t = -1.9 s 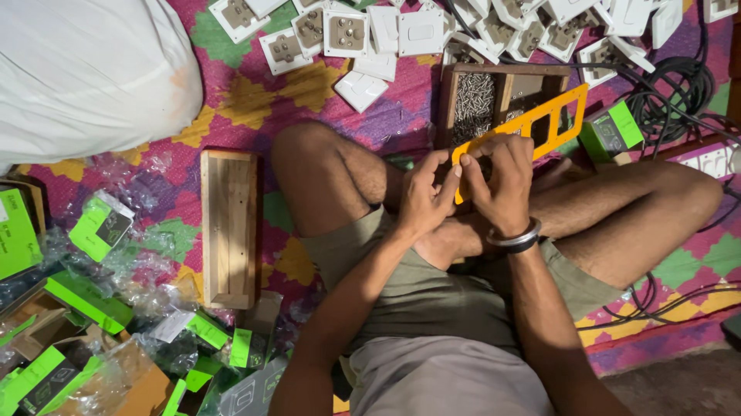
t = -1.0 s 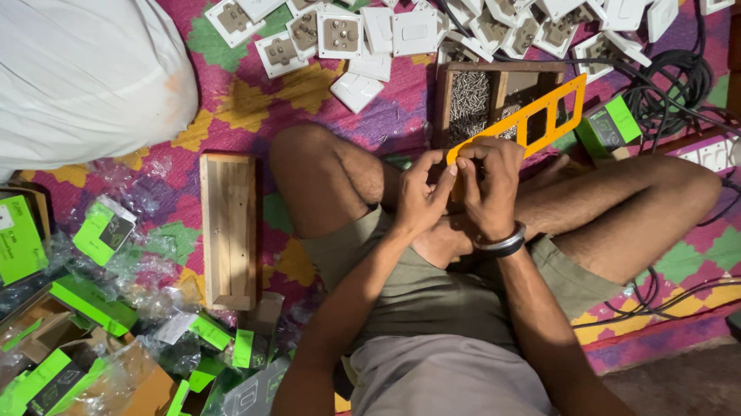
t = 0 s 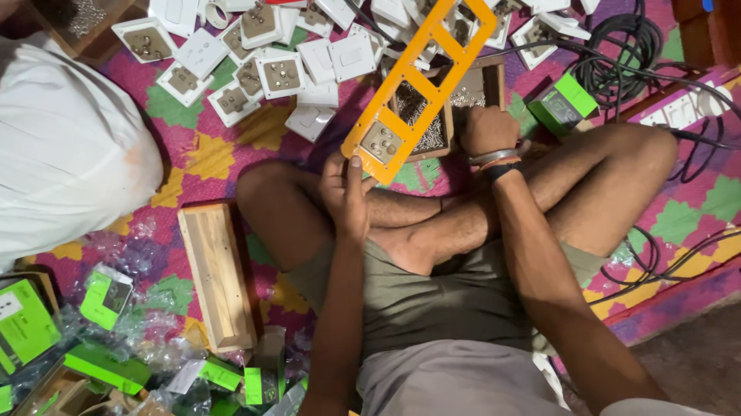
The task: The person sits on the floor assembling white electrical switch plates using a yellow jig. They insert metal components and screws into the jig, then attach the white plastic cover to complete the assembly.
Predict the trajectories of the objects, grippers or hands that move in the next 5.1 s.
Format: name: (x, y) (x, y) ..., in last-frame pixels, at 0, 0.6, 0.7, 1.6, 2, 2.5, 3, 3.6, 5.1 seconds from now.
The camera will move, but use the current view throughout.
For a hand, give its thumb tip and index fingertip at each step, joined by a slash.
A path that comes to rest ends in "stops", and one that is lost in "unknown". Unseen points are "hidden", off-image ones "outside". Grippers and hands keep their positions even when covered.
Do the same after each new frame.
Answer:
yellow plate with four square cutouts: (420, 83) (423, 88) (426, 91) (451, 108) (450, 110) (447, 109) (448, 111) (445, 113) (463, 124)
white socket module: (381, 141) (388, 141) (393, 141) (411, 156) (410, 161) (408, 161) hidden hidden (422, 166)
left hand: (354, 160)/(353, 147) (363, 156)/(365, 145) (367, 156)/(366, 144) (394, 160)/(393, 146) (395, 162)/(394, 146) (395, 162)/(393, 147) (395, 163)/(395, 149) (397, 165)/(396, 151) (408, 170)/(406, 156)
right hand: (467, 126)/(476, 123) (468, 116)/(470, 117) (470, 117)/(473, 116) (405, 151)/(405, 143) (405, 152)/(405, 142) (397, 157)/(399, 146) (396, 157)/(399, 150) (398, 157)/(402, 151) (420, 146)/(425, 141)

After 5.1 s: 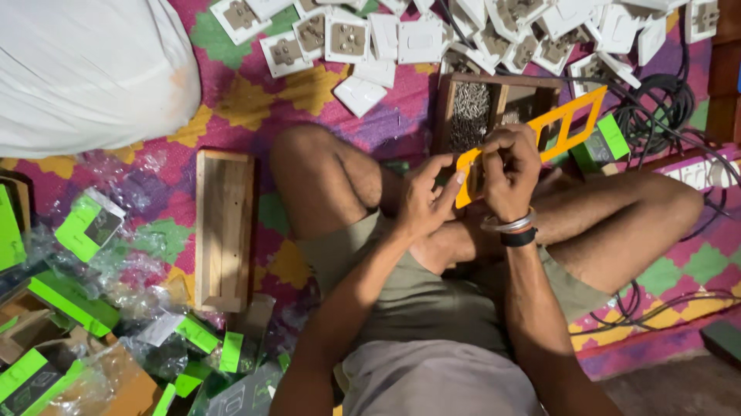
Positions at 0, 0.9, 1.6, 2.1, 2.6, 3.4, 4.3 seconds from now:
yellow plate with four square cutouts: (533, 142) (526, 150) (534, 154) (524, 180) (523, 176) (517, 172) (548, 135)
white socket module: (477, 174) (478, 182) (466, 178) (458, 185) (459, 180) hidden (482, 184)
left hand: (460, 175)/(460, 160) (464, 178)/(461, 164) (458, 187)/(461, 167) (457, 184)/(455, 171) (444, 175)/(447, 164) (440, 173)/(443, 166) (477, 218)/(485, 204)
right hand: (482, 153)/(489, 150) (483, 160)/(477, 149) (482, 178)/(488, 160) (475, 181)/(479, 168) (461, 183)/(467, 162) (457, 175)/(466, 163) (551, 158)/(531, 167)

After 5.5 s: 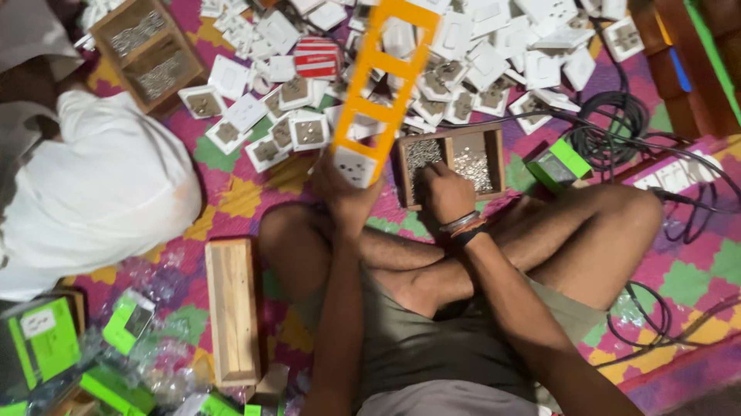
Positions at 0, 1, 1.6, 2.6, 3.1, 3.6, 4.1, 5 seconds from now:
yellow plate with four square cutouts: (382, 88) (416, 98) (425, 126) (405, 140) (400, 136) (412, 158) (416, 156) (423, 156)
white socket module: (354, 168) (368, 160) (370, 170) (370, 186) hidden hidden hidden hidden
white switch module: hidden (475, 132) (400, 148) (389, 164) (381, 154) (394, 174) (399, 172) (406, 172)
left hand: (380, 166)/(328, 146) (387, 174)/(342, 133) (390, 186)/(352, 138) (395, 190)/(351, 141) (393, 183)/(349, 139) (397, 199)/(368, 152) (403, 206)/(373, 153) (407, 205)/(386, 156)
right hand: (426, 185)/(427, 179) (476, 153)/(494, 146) (439, 158)/(452, 161) (415, 182)/(414, 170) (423, 163)/(431, 158) (429, 179)/(424, 175) (424, 179)/(425, 176) (433, 172)/(431, 172)

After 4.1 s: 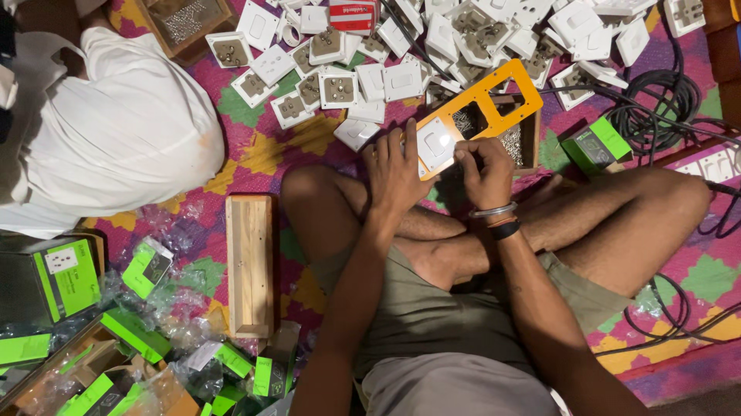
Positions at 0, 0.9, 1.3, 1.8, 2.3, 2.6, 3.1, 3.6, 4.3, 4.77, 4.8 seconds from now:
left hand: (435, 180)/(411, 120) (441, 179)/(425, 124) (440, 179)/(424, 126) (435, 176)/(420, 126) (436, 177)/(418, 125) (431, 165)/(397, 117) (430, 166)/(397, 120) (434, 178)/(404, 122) (426, 174)/(406, 123) (425, 166)/(403, 127) (426, 165)/(403, 127)
right hand: (462, 153)/(463, 149) (472, 146)/(469, 146) (477, 147)/(491, 144) (462, 158)/(465, 147) (471, 151)/(486, 145) (458, 160)/(466, 149) (463, 153)/(472, 142) (437, 165)/(433, 162) (434, 161)/(440, 172) stops

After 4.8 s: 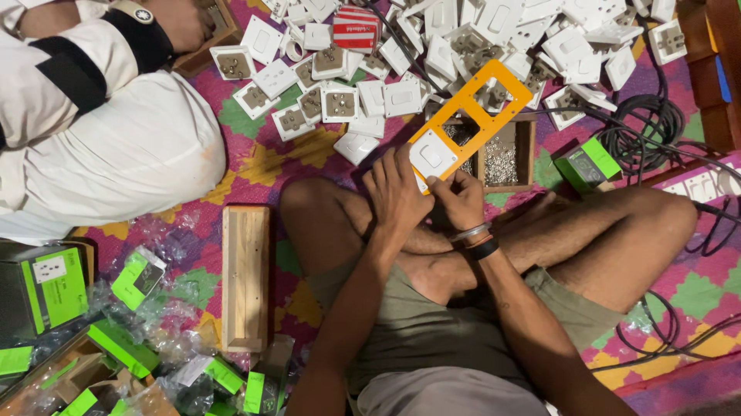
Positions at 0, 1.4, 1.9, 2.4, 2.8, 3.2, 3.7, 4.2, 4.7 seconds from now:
yellow plate with four square cutouts: (450, 139) (441, 152) (433, 159) (453, 160) (456, 159) (460, 161) (461, 165) stops
white socket module: hidden (420, 218) (419, 216) (437, 219) (441, 220) (444, 220) (444, 223) stops
white switch module: (432, 155) (435, 173) (428, 176) (447, 181) (450, 180) (455, 181) (455, 184) (459, 189) (458, 191)
left hand: (427, 180)/(406, 144) (444, 213)/(466, 192) (425, 196)/(446, 188) (429, 205)/(439, 181) (439, 204)/(443, 171) (442, 202)/(442, 170) (444, 207)/(449, 174) (450, 213)/(446, 173) (449, 214)/(445, 174)
right hand: (434, 179)/(441, 189) (482, 148)/(482, 146) (472, 158)/(478, 153) (495, 148)/(498, 148) (498, 163)/(493, 155) (486, 165)/(481, 154) (492, 156)/(489, 156) (463, 173)/(463, 174) (464, 173)/(466, 172)

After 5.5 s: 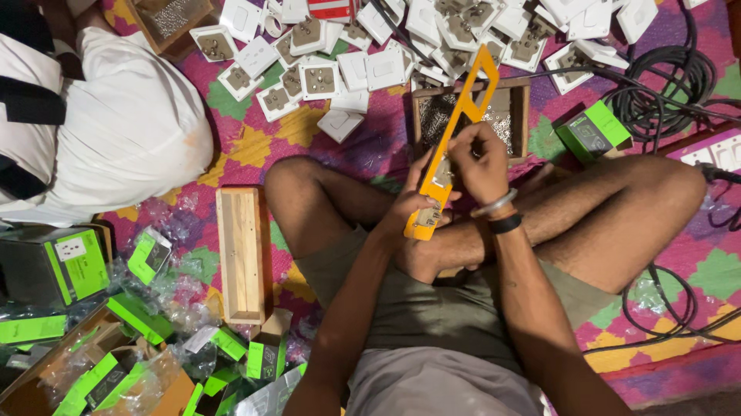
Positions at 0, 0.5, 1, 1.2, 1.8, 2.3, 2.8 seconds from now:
yellow plate with four square cutouts: (452, 146) (458, 148) (436, 137) (446, 134) (447, 144) (448, 147) (448, 141)
white socket module: (427, 215) (432, 217) (417, 206) (421, 201) (421, 206) (424, 215) (428, 212)
white switch module: (442, 173) (449, 174) (429, 162) (437, 158) (438, 166) (438, 175) (439, 174)
left hand: (432, 203)/(434, 151) (437, 206)/(440, 151) (416, 186)/(416, 153) (417, 185)/(421, 154) (420, 188)/(423, 163) (429, 192)/(425, 168) (431, 194)/(419, 177)
right hand: (455, 140)/(461, 141) (464, 137)/(476, 134) (482, 141)/(480, 132) (483, 146)/(478, 129) (487, 139)/(489, 129) (446, 163)/(446, 158) (440, 186)/(438, 178)

